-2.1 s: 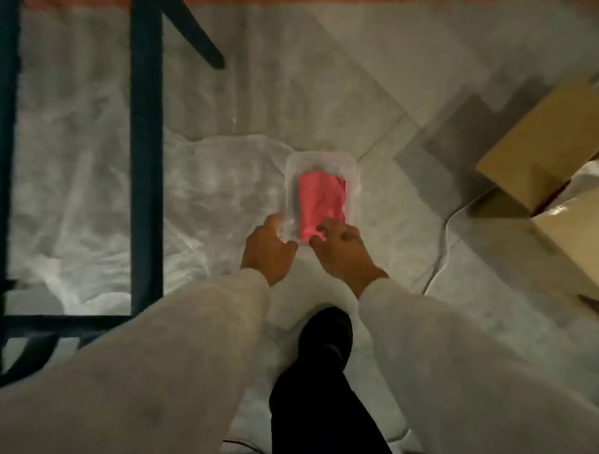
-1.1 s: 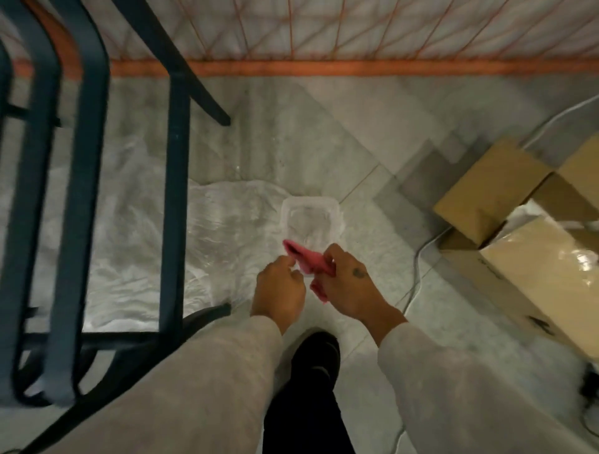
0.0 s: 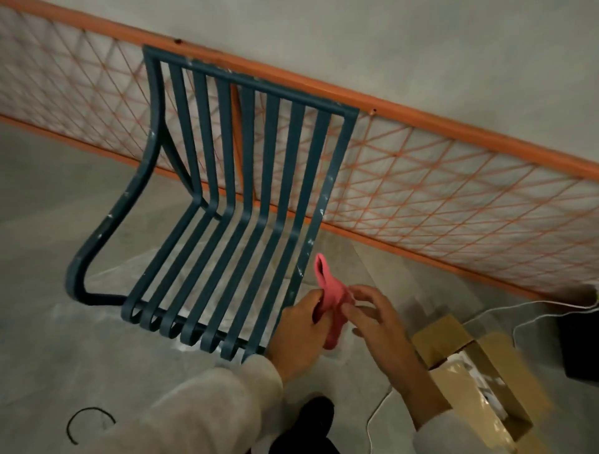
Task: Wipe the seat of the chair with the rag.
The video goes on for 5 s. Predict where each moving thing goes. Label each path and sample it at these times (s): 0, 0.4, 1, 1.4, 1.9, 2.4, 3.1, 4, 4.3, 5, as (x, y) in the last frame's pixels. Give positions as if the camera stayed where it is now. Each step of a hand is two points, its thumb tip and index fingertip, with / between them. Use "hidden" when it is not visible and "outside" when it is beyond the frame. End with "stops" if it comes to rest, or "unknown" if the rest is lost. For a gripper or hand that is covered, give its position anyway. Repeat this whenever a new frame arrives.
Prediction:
pink rag: (331, 298) (305, 323) (301, 297) (284, 319) (277, 323) (274, 321) (294, 309) (312, 332) (355, 311) (298, 267)
left hand: (334, 305)/(340, 298) (304, 329)/(310, 318) (262, 342)/(268, 318) (269, 343)/(272, 323) (267, 346)/(270, 337) (266, 346)/(270, 340) (266, 343)/(270, 327) (283, 304)/(288, 294) (313, 323)/(316, 310) (287, 310)/(273, 297)
right hand: (342, 301)/(344, 288) (301, 307)/(307, 303) (292, 295)/(297, 276) (277, 337)/(276, 316) (273, 337)/(272, 321) (288, 357)/(263, 333) (294, 321)/(283, 304) (306, 322)/(294, 309) (346, 304)/(335, 290) (300, 269)/(291, 260)

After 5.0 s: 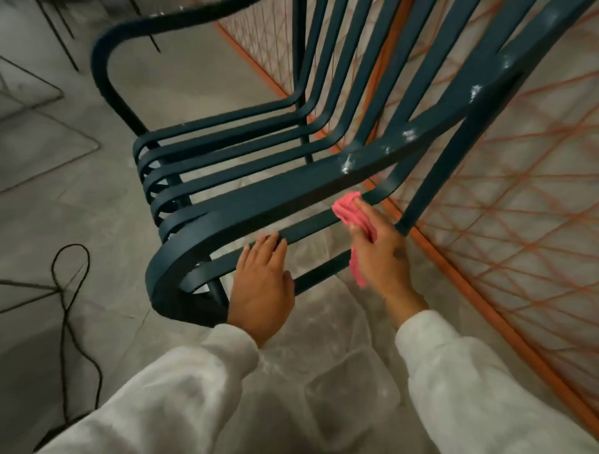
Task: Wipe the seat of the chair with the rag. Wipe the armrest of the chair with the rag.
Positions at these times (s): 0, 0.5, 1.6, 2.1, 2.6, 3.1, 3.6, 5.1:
pink rag: (355, 223) (318, 226) (322, 268) (347, 252) (355, 255) (248, 326) (252, 308) (325, 125)
left hand: (290, 268)/(284, 233) (293, 272)/(285, 235) (296, 316)/(286, 280) (296, 317)/(287, 278) (291, 324)/(280, 285) (229, 332)/(220, 315) (227, 326)/(222, 313) (285, 210)/(285, 173)
right hand: (355, 220)/(352, 196) (327, 237)/(311, 221) (325, 275)/(310, 263) (350, 264)/(339, 248) (358, 262)/(343, 247) (242, 320)/(227, 298) (260, 319)/(240, 302) (324, 128)/(288, 51)

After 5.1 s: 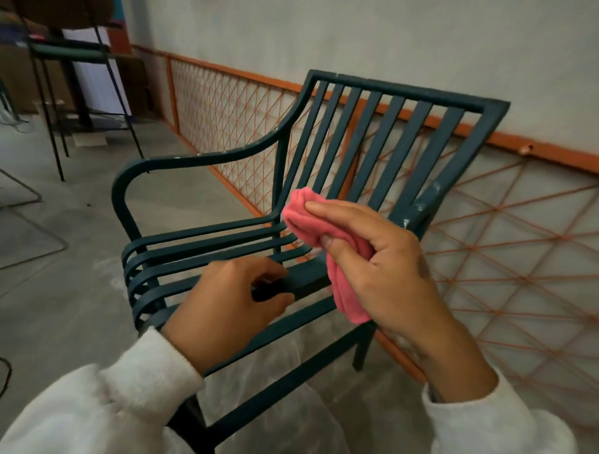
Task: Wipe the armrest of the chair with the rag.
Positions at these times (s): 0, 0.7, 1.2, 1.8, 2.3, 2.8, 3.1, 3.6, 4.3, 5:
pink rag: (329, 238) (319, 278) (337, 272) (331, 271) (400, 249) (381, 238) (364, 256) (374, 249) (359, 255) (375, 259)
left hand: (295, 294)/(294, 268) (300, 294)/(302, 275) (301, 293)/(297, 271) (302, 293)/(299, 278) (329, 271)/(329, 262) (336, 268)/(335, 257) (336, 269)/(336, 261) (336, 272)/(336, 258) stops
right hand: (328, 239)/(311, 200) (335, 295)/(310, 264) (345, 274)/(322, 251) (338, 278)/(314, 253) (399, 236)/(386, 213) (391, 242)/(370, 228) (378, 267)/(355, 248) (387, 259)/(366, 241) (367, 259)/(344, 241) (385, 260)/(365, 244)

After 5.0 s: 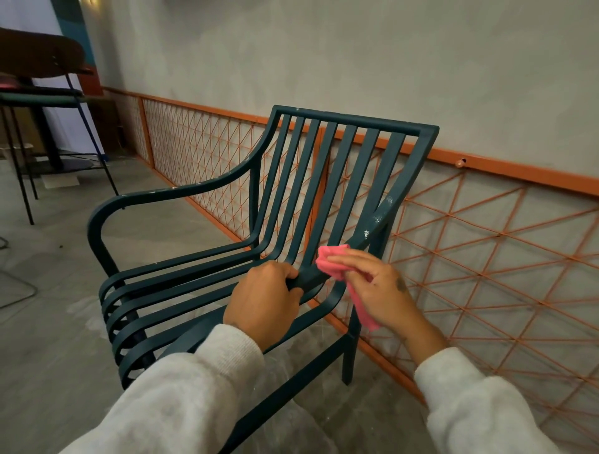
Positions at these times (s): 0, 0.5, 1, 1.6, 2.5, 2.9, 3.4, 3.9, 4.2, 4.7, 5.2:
pink rag: (339, 269) (348, 258) (367, 286) (351, 255) (361, 247) (373, 240) (371, 224) (382, 212) (373, 215) (378, 214) (386, 204)
left hand: (301, 283)/(303, 269) (302, 283)/(301, 269) (308, 278)/(310, 270) (337, 265)/(329, 262) (334, 265)/(326, 258) (357, 245)/(346, 248) (363, 239)/(350, 246) stops
right hand: (348, 269)/(328, 256) (355, 261)/(337, 247) (361, 273)/(353, 254) (359, 260)/(336, 248) (372, 248)/(349, 240) (381, 241)/(359, 232) (381, 227)/(359, 222) (398, 218)/(372, 212) (384, 225)/(361, 217) (394, 220)/(368, 212) (400, 214)/(373, 205)

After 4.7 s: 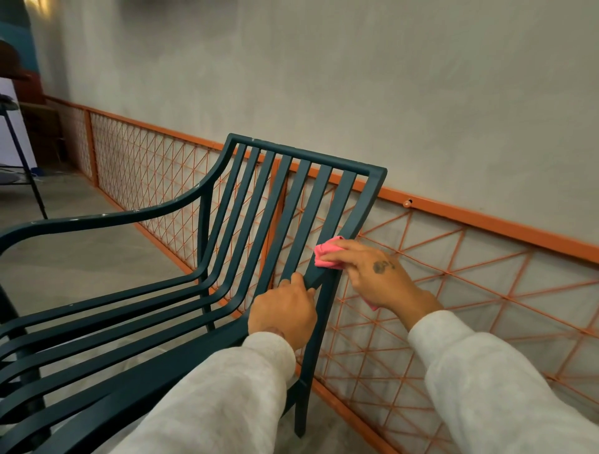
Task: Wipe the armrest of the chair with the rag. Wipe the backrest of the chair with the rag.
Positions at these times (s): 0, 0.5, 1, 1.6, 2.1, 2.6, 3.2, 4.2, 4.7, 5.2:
pink rag: (329, 254) (337, 244) (340, 238) (327, 258) (333, 261) (333, 273) (404, 166) outside outside outside
left hand: (312, 282)/(302, 287) (313, 282)/(302, 286) (312, 282)/(302, 286) (313, 283)/(302, 287) (313, 283)/(302, 287) (313, 283)/(304, 288) (350, 163)/(344, 160) outside outside outside
right hand: (346, 261)/(319, 252) (351, 254)/(324, 244) (351, 254)/(327, 240) (340, 270)/(316, 262) (347, 268)/(320, 262) (342, 272)/(317, 269) (401, 160)/(378, 141) outside outside outside

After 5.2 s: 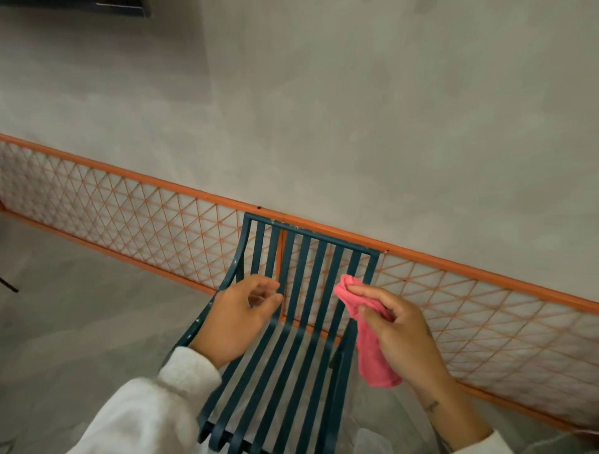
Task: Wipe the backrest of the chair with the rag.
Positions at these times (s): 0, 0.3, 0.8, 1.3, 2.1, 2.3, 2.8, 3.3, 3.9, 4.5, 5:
pink rag: (367, 326) (330, 297) (315, 288) (366, 254) (361, 246) (358, 243) (361, 243) (361, 243) (353, 245) (346, 239) (318, 233)
left hand: (279, 295)/(281, 284) (265, 260)/(268, 251) (268, 243)/(274, 236) (325, 221)/(328, 219) (326, 235)/(329, 228) (325, 232)/(326, 230) (324, 235)/(325, 232) (325, 233)/(326, 232) (298, 231)/(300, 226) (293, 229)/(293, 227) (294, 228)/(293, 226)
right hand: (358, 304)/(348, 284) (329, 278)/(324, 258) (320, 273)/(323, 250) (369, 240)/(371, 230) (363, 247)/(364, 241) (360, 242)/(360, 236) (362, 242)/(363, 236) (362, 242)/(361, 237) (355, 233)/(354, 229) (347, 236)/(343, 231) (321, 237)/(317, 230)

